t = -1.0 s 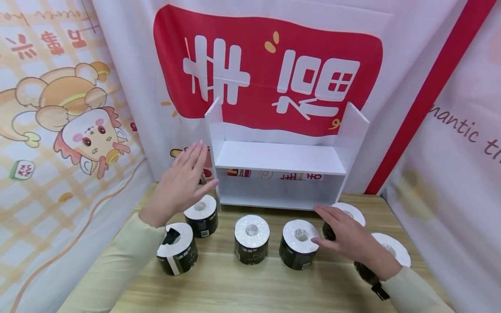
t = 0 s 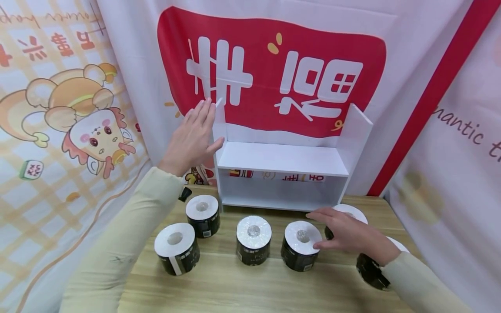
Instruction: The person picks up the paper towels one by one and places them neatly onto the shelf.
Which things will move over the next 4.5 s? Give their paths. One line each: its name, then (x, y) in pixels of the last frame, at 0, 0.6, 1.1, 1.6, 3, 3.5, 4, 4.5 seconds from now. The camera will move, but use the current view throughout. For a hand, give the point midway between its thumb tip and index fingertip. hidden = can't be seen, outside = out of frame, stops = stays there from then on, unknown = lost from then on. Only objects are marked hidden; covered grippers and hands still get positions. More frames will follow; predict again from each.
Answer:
right hand: (307, 231) (302, 238) (301, 247) (300, 247) (299, 249) (299, 248) (299, 250) (303, 252)

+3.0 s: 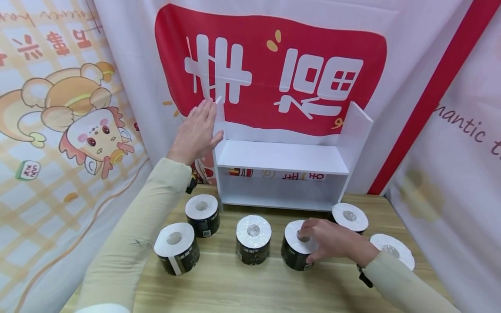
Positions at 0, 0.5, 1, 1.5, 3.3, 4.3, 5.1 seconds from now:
paper roll in black wrapper: (301, 245) (300, 245) (300, 245) (300, 245) (302, 239) (298, 217) (281, 192)
right hand: (299, 249) (299, 248) (299, 249) (303, 252) (308, 243) (302, 223) (283, 198)

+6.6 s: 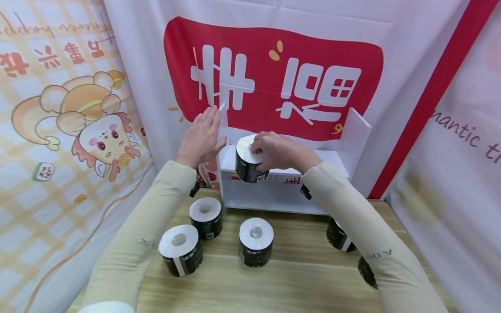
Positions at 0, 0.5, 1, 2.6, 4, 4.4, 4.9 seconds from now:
paper roll in black wrapper: (253, 159) (250, 151) stops
right hand: (252, 167) (246, 157) (245, 157) (242, 148) (261, 157) (263, 167) (264, 185)

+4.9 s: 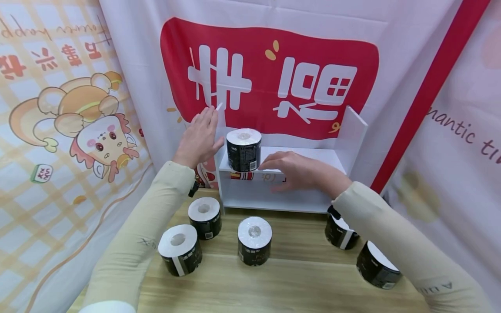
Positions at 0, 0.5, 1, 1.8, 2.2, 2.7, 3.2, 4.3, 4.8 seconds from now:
right hand: (261, 183) (261, 203) (259, 218) (255, 235) (255, 240) (255, 243) stops

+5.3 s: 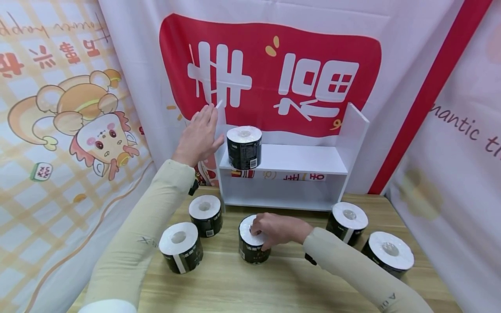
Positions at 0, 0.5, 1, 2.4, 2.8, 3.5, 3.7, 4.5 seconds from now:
paper roll in black wrapper: (255, 239) (255, 238) (259, 233) (272, 204) (273, 192) (280, 175) (281, 169) (279, 149)
right hand: (257, 244) (258, 242) (262, 238) (273, 211) (274, 199) (279, 180) (279, 174) (275, 154)

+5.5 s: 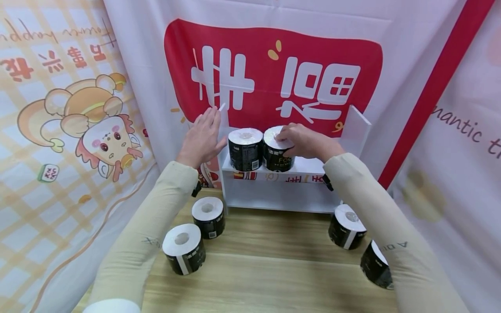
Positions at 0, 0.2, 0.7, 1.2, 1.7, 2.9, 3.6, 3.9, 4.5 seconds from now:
right hand: (276, 150) (275, 150) (270, 149) (268, 149) (268, 148) (280, 144) (298, 150) (310, 157) (331, 169)

